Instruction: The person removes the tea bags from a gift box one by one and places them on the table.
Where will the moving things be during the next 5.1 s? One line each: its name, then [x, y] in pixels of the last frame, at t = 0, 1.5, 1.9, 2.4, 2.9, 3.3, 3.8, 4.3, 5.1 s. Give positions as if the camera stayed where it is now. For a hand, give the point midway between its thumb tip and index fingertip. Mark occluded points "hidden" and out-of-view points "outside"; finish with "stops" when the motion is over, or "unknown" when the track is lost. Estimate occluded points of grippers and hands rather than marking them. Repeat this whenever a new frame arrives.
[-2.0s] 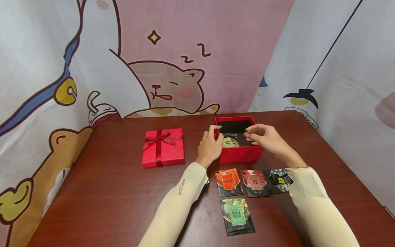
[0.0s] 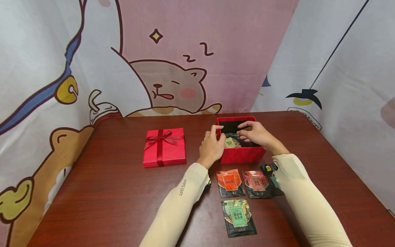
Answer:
right hand: [242, 130] [239, 132] [238, 134] [239, 134] [239, 132] [239, 132] [239, 131] [234, 132] [235, 133]

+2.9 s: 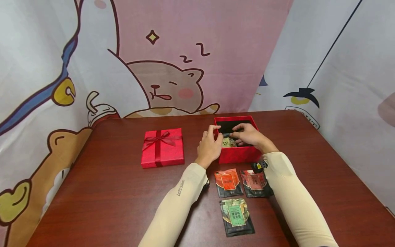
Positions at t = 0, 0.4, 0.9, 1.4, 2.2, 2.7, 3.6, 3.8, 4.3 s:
black tea bag with pale yellow label: [228, 142] [227, 141] [227, 141] [227, 141] [227, 138] [229, 135] [233, 133] [235, 134] [240, 135]
right hand: [237, 132] [237, 132] [237, 130] [232, 132] [232, 132] [233, 133] [241, 130] [244, 129] [247, 133]

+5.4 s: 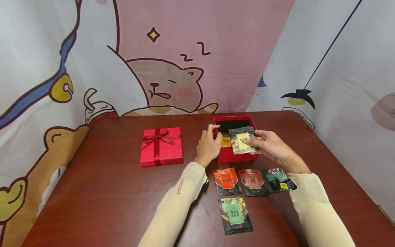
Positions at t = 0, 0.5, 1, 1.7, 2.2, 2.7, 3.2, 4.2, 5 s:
black tea bag with pale yellow label: [243, 141] [246, 148] [250, 156] [251, 164] [252, 168] [254, 173] [257, 182] [260, 195] [264, 206]
right hand: [251, 138] [254, 145] [259, 152] [259, 161] [261, 165] [263, 170] [268, 178] [270, 191] [272, 200]

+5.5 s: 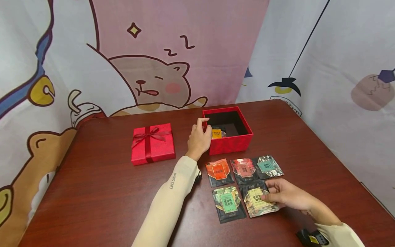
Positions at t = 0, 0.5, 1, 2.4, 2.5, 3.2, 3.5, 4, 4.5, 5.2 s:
right hand: [264, 195] [271, 198] [269, 198] [268, 170] [267, 168] [259, 158] [256, 152] [251, 137] [245, 133] [238, 129]

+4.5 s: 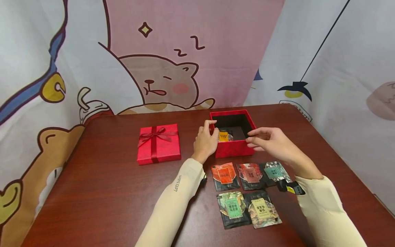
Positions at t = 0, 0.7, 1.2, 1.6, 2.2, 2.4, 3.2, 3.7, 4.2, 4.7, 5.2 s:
right hand: [253, 137] [247, 133] [244, 132] [242, 128] [237, 128] [236, 128] [232, 128] [232, 127] [232, 127] [230, 129] [231, 130]

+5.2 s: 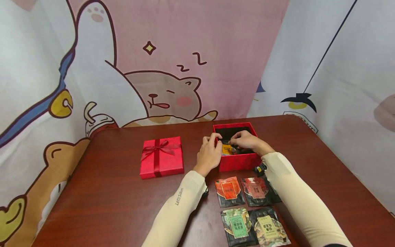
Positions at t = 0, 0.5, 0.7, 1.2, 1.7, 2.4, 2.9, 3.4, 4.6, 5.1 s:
right hand: [234, 143] [233, 143] [233, 143] [233, 142] [233, 141] [234, 142] [233, 143] [233, 143] [240, 139] [242, 139]

